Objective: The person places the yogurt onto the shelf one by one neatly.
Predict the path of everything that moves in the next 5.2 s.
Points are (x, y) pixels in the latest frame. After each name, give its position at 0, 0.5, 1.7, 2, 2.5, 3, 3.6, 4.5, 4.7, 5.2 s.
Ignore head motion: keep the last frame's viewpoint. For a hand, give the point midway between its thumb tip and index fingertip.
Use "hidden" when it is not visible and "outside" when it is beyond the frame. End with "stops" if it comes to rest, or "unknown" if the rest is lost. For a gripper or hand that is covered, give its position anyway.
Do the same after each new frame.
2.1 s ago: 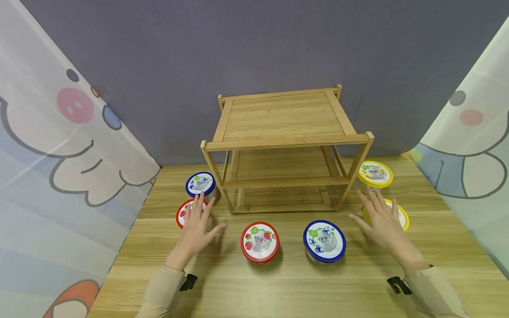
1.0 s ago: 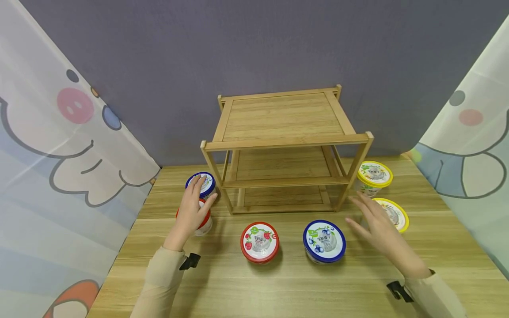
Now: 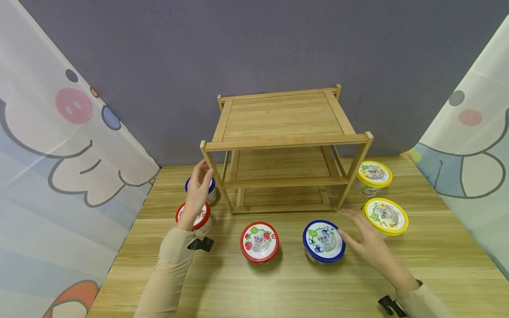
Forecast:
blue-lidded blueberry yogurt tub: (324, 244) (324, 244) (319, 241) (318, 240) (318, 239) (318, 239) (318, 239) (319, 235) (320, 232) (316, 220)
right hand: (344, 226) (331, 238) (317, 246) (316, 245) (316, 244) (322, 246) (322, 247) (322, 241) (322, 238) (319, 225)

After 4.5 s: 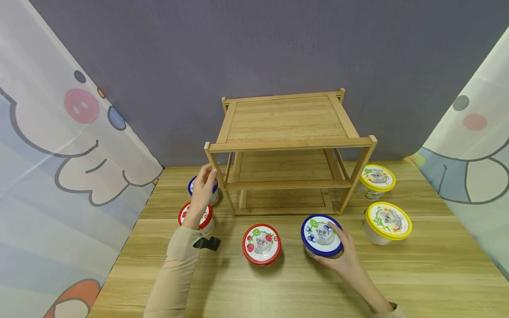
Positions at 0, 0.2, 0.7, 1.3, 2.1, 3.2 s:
blue-lidded blueberry yogurt tub: (321, 238) (322, 235) (318, 222) (312, 197) (292, 167) (260, 119)
right hand: (324, 245) (325, 241) (322, 228) (315, 200) (296, 164) (261, 107)

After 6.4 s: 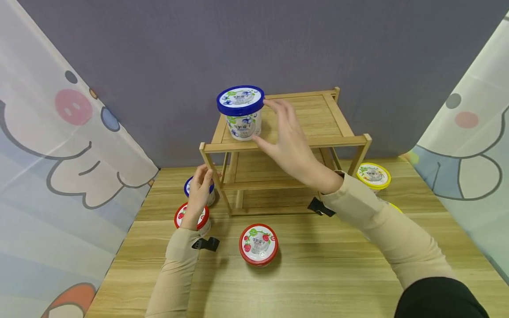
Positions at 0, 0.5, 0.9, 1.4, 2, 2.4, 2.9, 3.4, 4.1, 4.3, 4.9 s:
right hand: (257, 118) (253, 159) (251, 191) (251, 214) (255, 239) (256, 249) (257, 257) (261, 256) (265, 252) (263, 249) (262, 247)

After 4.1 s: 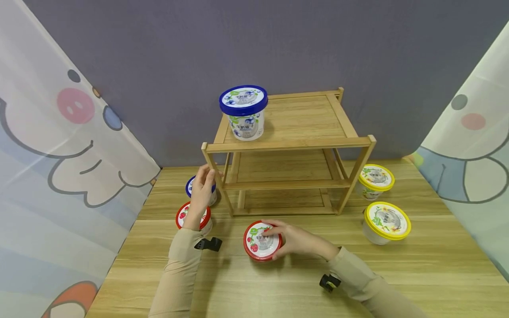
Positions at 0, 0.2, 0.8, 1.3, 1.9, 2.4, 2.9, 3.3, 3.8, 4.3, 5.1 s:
red-lidded strawberry yogurt tub: (263, 243) (263, 242) (263, 242) (262, 243) (262, 243) (262, 243) (263, 241) (267, 234) (274, 225) (285, 212) (303, 179)
right hand: (266, 253) (264, 250) (264, 249) (263, 249) (262, 248) (262, 248) (263, 245) (266, 238) (273, 229) (286, 213) (306, 176)

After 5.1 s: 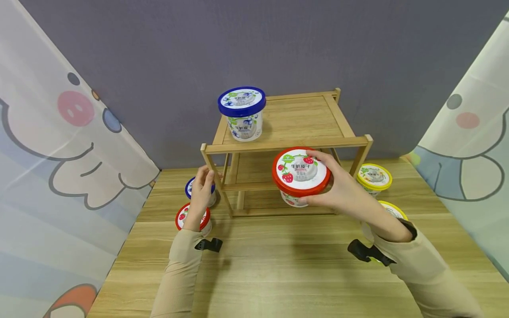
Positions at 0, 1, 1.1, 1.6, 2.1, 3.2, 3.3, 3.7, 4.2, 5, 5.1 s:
red-lidded strawberry yogurt tub: (301, 178) (314, 134) (314, 132) (316, 116) (317, 107) stops
right hand: (304, 175) (318, 124) (318, 120) (321, 100) (322, 89) unknown

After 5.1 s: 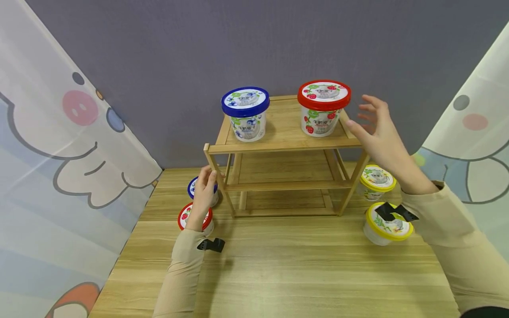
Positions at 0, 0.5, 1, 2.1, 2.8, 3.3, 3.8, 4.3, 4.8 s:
right hand: (362, 104) (382, 136) (399, 164) (389, 213) (393, 227) (392, 228) (387, 226) (385, 226) (390, 228)

